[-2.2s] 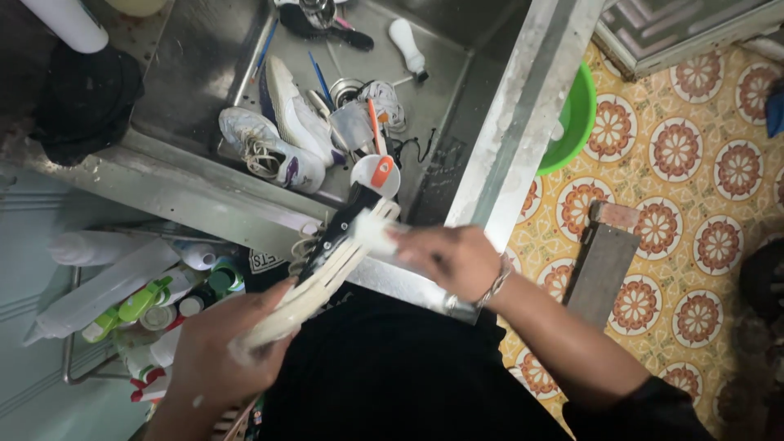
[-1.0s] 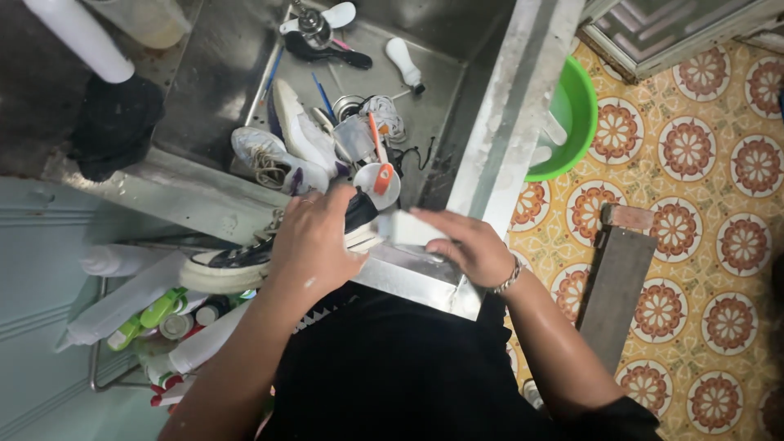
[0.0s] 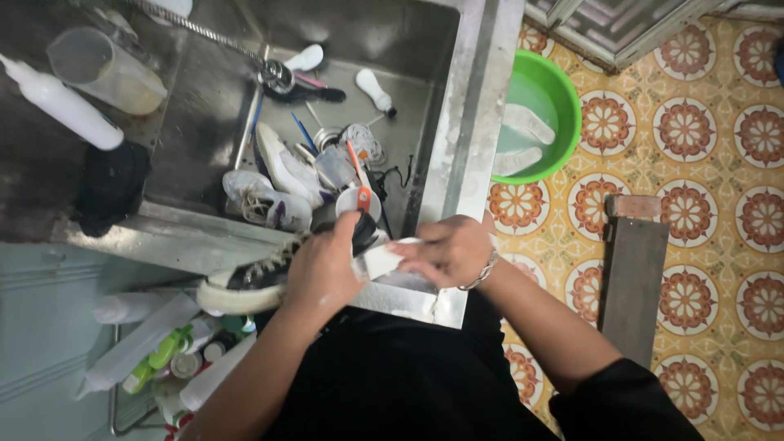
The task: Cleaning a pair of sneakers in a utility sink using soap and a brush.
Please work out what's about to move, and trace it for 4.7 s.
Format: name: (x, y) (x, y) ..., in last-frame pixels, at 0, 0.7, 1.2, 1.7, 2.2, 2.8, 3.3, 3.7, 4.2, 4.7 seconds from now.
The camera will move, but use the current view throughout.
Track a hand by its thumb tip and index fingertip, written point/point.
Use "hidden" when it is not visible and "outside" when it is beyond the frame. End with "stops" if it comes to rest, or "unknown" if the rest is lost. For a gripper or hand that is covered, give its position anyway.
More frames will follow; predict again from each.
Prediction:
black canvas sneaker with white sole: (289, 269) (306, 271) (311, 269) (309, 269) (317, 250) (340, 227) (327, 230) (321, 231) (320, 230) (319, 240)
white scrub brush: (390, 257) (422, 236) (398, 267) (398, 266) (425, 218) (374, 260) (346, 283) (357, 271) (333, 295) (349, 232)
left hand: (383, 260)/(357, 218) (393, 277)/(365, 222) (385, 273)/(366, 216) (378, 275)/(361, 220) (381, 266)/(360, 238) (367, 272)/(334, 224) (354, 278)/(305, 250) (343, 288)/(302, 256) (337, 288)/(290, 272) (328, 315)/(292, 272)
right hand: (402, 272)/(387, 249) (432, 249)/(426, 223) (416, 279)/(405, 266) (412, 279)/(405, 255) (436, 231)/(429, 207) (391, 278)/(380, 253) (369, 294)/(352, 282) (374, 285)/(362, 269) (353, 310)/(334, 284) (358, 248)/(349, 224)

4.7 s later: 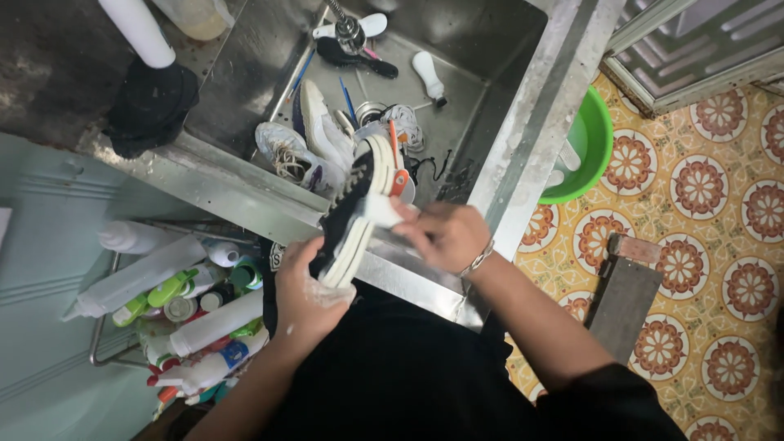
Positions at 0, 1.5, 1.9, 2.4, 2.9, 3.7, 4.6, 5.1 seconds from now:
black canvas sneaker with white sole: (355, 213) (359, 225) (357, 255) (355, 260) (353, 261) (353, 258) (350, 257) (344, 256)
white scrub brush: (390, 212) (402, 223) (396, 261) (395, 264) (398, 253) (393, 266) (377, 274) (401, 222)
left hand: (348, 290)/(324, 240) (340, 298)/(332, 255) (333, 329)/(330, 286) (327, 332)/(322, 290) (326, 336)/(322, 290) (327, 333)/(316, 284) (322, 330)/(314, 283) (319, 332)/(303, 281)
right hand: (395, 230)/(391, 204) (414, 241)/(404, 223) (412, 281)/(409, 266) (410, 286)/(399, 257) (422, 273)/(410, 266) (410, 287)/(399, 259) (398, 289)/(390, 268) (415, 246)/(419, 240)

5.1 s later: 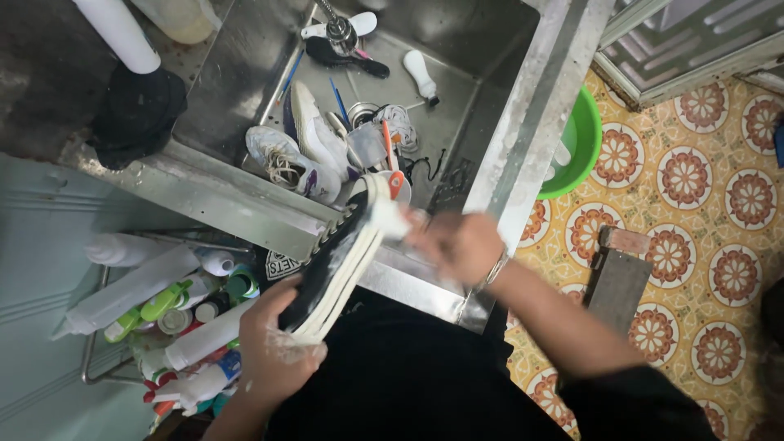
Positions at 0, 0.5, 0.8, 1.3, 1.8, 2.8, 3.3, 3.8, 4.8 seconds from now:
black canvas sneaker with white sole: (339, 257) (335, 256) (325, 248) (299, 229) (318, 221) (361, 229) stops
white scrub brush: (394, 220) (397, 205) (395, 202) (388, 188) (403, 174) (462, 232) (447, 257) (450, 257) (466, 235)
left hand: (317, 336)/(298, 285) (312, 339)/(309, 283) (304, 332)/(297, 280) (272, 284)/(228, 206) (324, 247)/(300, 193) (410, 258)/(421, 213) (405, 252)/(423, 214) (405, 262)/(420, 213) (401, 262)/(417, 215)
right hand: (410, 244)/(414, 238) (408, 226)/(406, 212) (410, 221)/(413, 222) (395, 203)/(403, 197) (413, 182)/(414, 178) (467, 252)/(469, 230) (461, 268)/(462, 243) (466, 270)/(466, 246) (467, 263)/(471, 236)

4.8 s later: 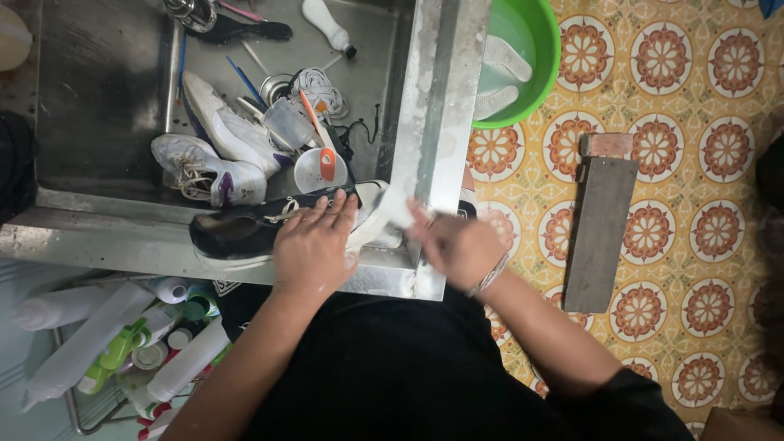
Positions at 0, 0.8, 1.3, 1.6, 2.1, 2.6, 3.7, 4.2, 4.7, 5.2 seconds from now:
black canvas sneaker with white sole: (289, 225) (294, 231) (291, 232) (291, 234) (292, 234) (307, 233) (335, 203) (341, 203) (333, 192) (323, 212)
white scrub brush: (401, 208) (418, 205) (411, 215) (413, 206) (386, 241) (431, 182) (422, 247) (435, 235) (395, 262) (391, 240)
left hand: (349, 250)/(349, 198) (365, 240)/(354, 209) (366, 241)/(353, 215) (365, 242)/(356, 210) (351, 257)/(351, 209) (347, 259)/(360, 223) (384, 258)/(391, 218) (388, 268)/(389, 220) (373, 266)/(377, 210) (358, 286)/(341, 235)
right hand: (408, 237)/(406, 207) (416, 238)/(417, 221) (413, 247)/(414, 220) (415, 240)/(415, 213) (400, 259)/(396, 236) (437, 210)/(441, 192) (431, 263)/(417, 246) (448, 256)/(434, 236) (422, 269)/(405, 252) (404, 265)/(387, 241)

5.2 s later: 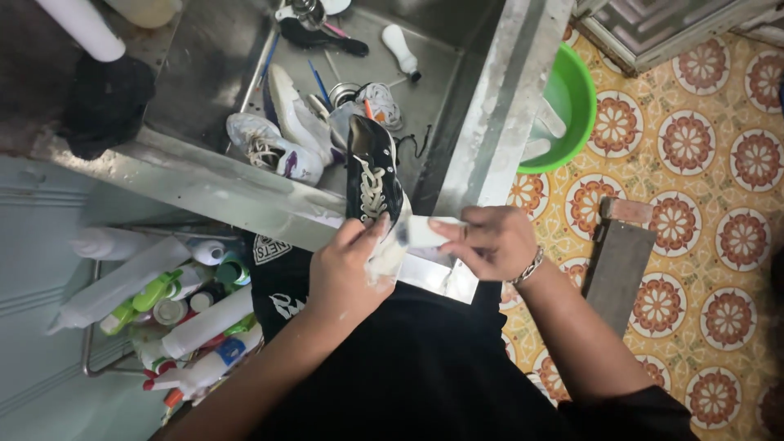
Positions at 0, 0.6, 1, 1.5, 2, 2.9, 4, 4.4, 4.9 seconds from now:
black canvas sneaker with white sole: (375, 194) (355, 195) (349, 213) (346, 222) (345, 210) (369, 199) (333, 239) (329, 240) (332, 246)
white scrub brush: (431, 232) (412, 207) (388, 244) (394, 216) (387, 259) (408, 258) (380, 262) (402, 223) (395, 107)
left hand: (389, 269)/(388, 217) (366, 265)/(350, 219) (359, 281)/(338, 258) (350, 288)/(331, 269) (351, 280)/(332, 243) (370, 282)/(360, 240) (313, 315)/(304, 267) (312, 311)/(297, 267) (240, 280)/(273, 249)
right hand: (437, 257)/(428, 230) (417, 235)/(407, 231) (396, 257)/(384, 243) (399, 247)/(382, 230) (400, 271)/(386, 255) (415, 271)/(403, 246) (394, 251)/(375, 227) (403, 235)/(389, 215) (399, 143)/(389, 99)

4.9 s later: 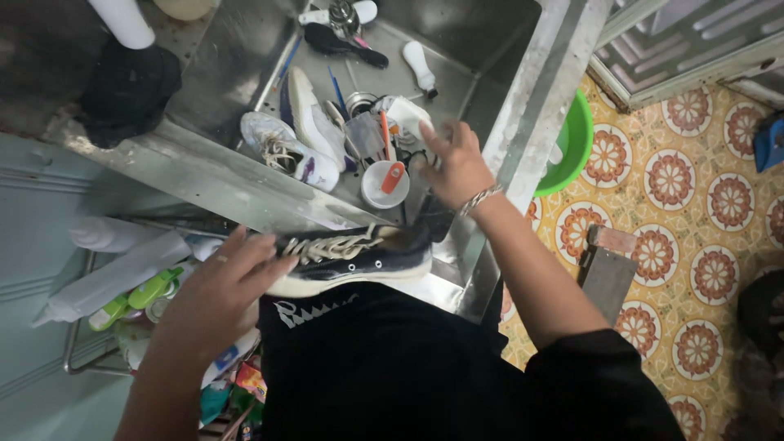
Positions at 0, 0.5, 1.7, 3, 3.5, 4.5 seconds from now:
black canvas sneaker with white sole: (349, 260) (351, 197) (342, 212) (306, 207) (326, 175) (377, 216)
white scrub brush: (412, 120) (430, 98) stops
orange-handled brush: (386, 135) (386, 135) (386, 135) (389, 153) (404, 162) (486, 184)
left hand: (251, 288)/(290, 259) (344, 225)/(334, 191) (299, 293)/(307, 275) (262, 233)/(281, 217) (290, 203)/(309, 188) (408, 268)/(418, 257)
right hand: (423, 162)/(420, 118) (386, 242)/(363, 195) (313, 245)/(321, 250) (405, 151)/(408, 148) (406, 184)/(411, 183) (487, 212)/(493, 185)

